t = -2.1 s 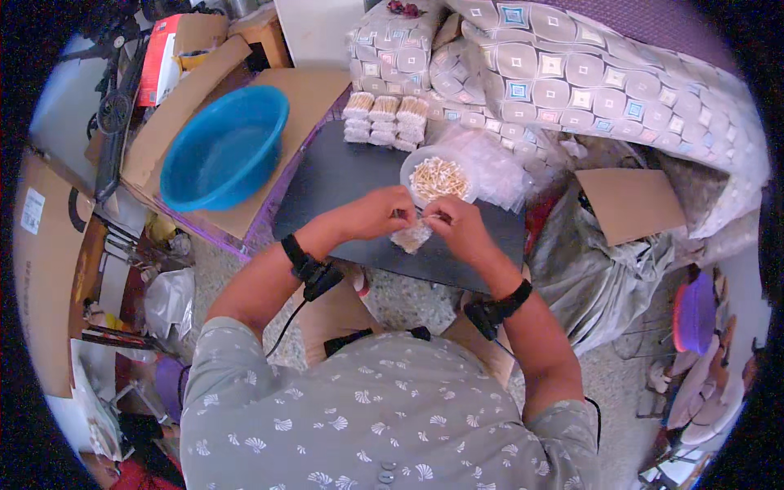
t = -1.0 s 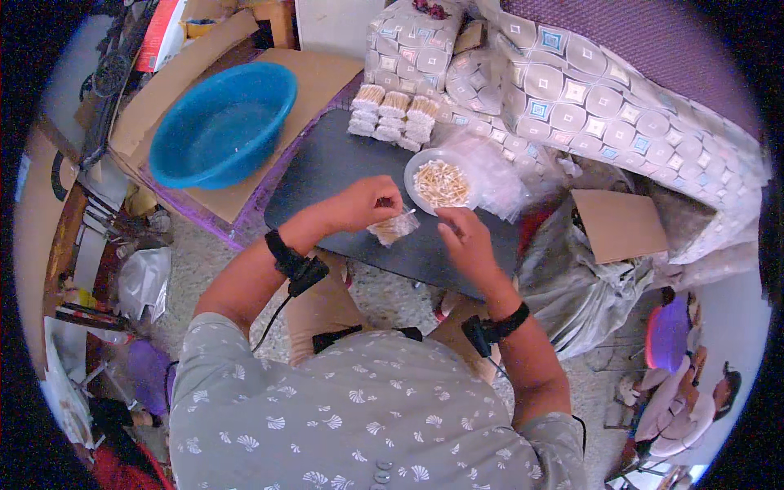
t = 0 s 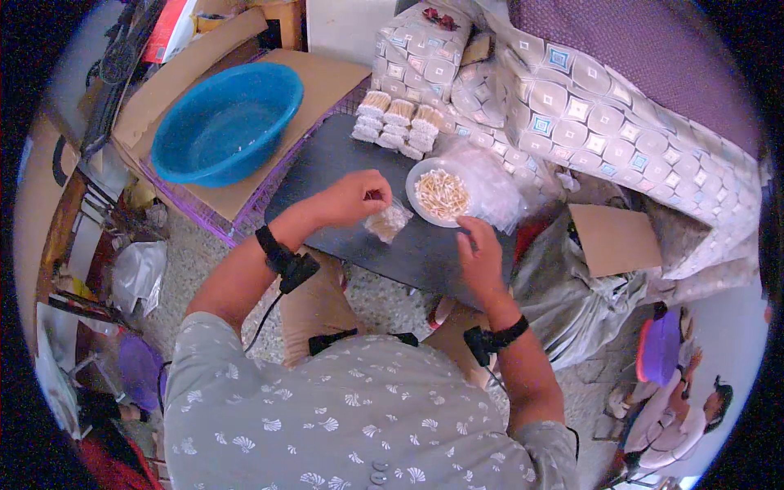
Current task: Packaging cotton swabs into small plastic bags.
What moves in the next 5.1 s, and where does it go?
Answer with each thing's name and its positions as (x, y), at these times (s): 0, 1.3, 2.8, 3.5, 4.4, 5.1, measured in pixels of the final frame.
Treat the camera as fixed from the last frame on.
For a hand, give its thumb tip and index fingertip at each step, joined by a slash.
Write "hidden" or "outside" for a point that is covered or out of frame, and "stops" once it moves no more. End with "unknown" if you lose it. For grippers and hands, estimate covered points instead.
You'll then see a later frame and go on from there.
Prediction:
small clear bag of cotton swabs: (387, 220) (380, 173) stops
wooden cotton swab: hidden hidden (441, 188) (432, 221) (429, 240) (428, 237)
left hand: (382, 208)/(384, 204) (428, 168)/(427, 166) (436, 190)/(435, 187) (432, 220)/(429, 223) (431, 245)/(428, 240) (429, 239)/(429, 238)
right hand: (458, 241)/(460, 222) (464, 255)/(467, 236) (462, 254)/(467, 236) (462, 254)/(466, 236) (428, 253)/(432, 245) (428, 247)/(434, 245)

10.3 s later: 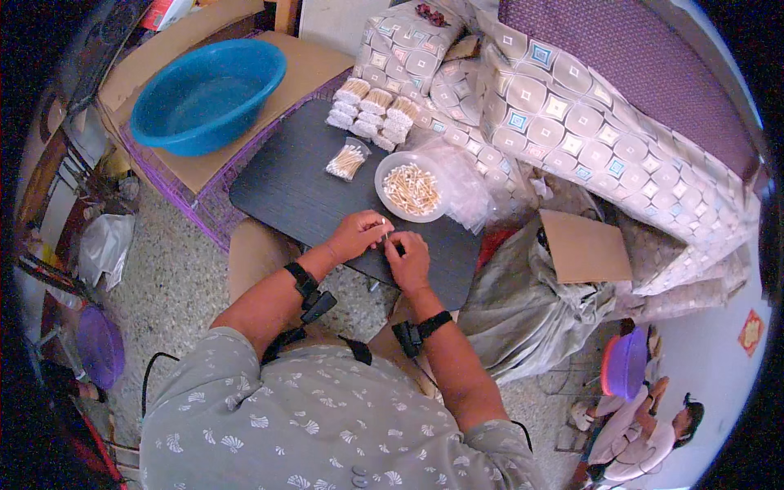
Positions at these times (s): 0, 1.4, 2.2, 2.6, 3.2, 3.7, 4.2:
right hand: (388, 243)/(394, 242) (388, 242)/(391, 242) (387, 242)/(390, 241) (388, 242)/(391, 241) (411, 232)/(411, 231) (434, 194)/(439, 196) (430, 198)/(434, 195)

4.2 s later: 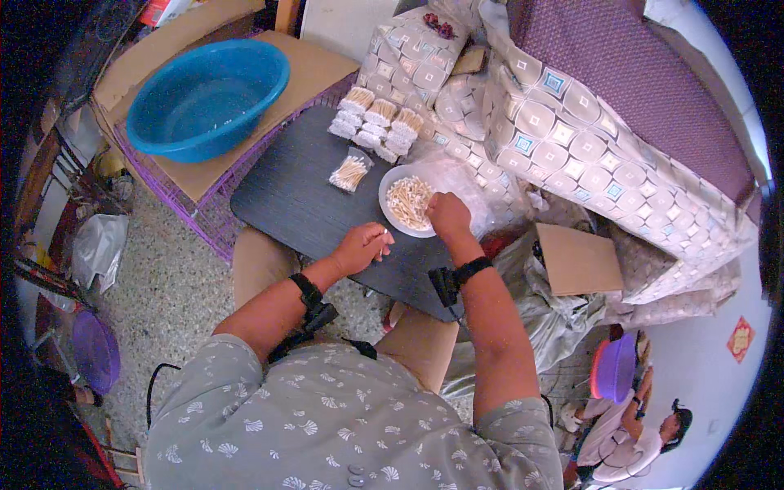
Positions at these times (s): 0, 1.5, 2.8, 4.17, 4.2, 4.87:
wooden cotton swab: hidden (385, 245) (402, 246) (384, 243) stops
right hand: (429, 210)/(434, 207) (384, 252)/(389, 250) (402, 245)/(395, 248) (386, 255)/(388, 250) stops

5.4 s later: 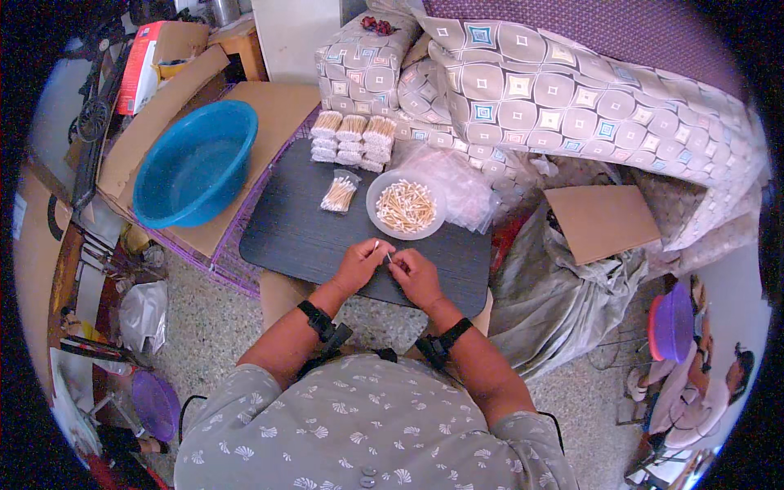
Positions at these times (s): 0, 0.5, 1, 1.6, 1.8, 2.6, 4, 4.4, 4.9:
wooden cotton swab: (374, 247) (376, 248) (377, 249) (376, 249) (377, 249) (378, 248) (389, 260) (383, 254) (379, 251)
wooden cotton swab: (390, 255) (389, 254) (391, 254) (390, 255) (390, 254) (391, 254) (412, 253) stops
left hand: (386, 250)/(391, 252) (388, 252)/(391, 253) (388, 253)/(391, 254) (388, 253)/(392, 254) (388, 253)/(392, 255) (390, 252)/(392, 253) (400, 264)/(393, 263) (396, 259)/(389, 259) (392, 256)/(390, 257)
right hand: (391, 268)/(396, 262) (392, 266)/(396, 262) (392, 266)/(396, 262) (393, 265)/(396, 262) (392, 266)/(396, 262) (394, 264)/(399, 261) (407, 253)/(406, 256) (412, 247)/(409, 252) (406, 252)/(406, 255)

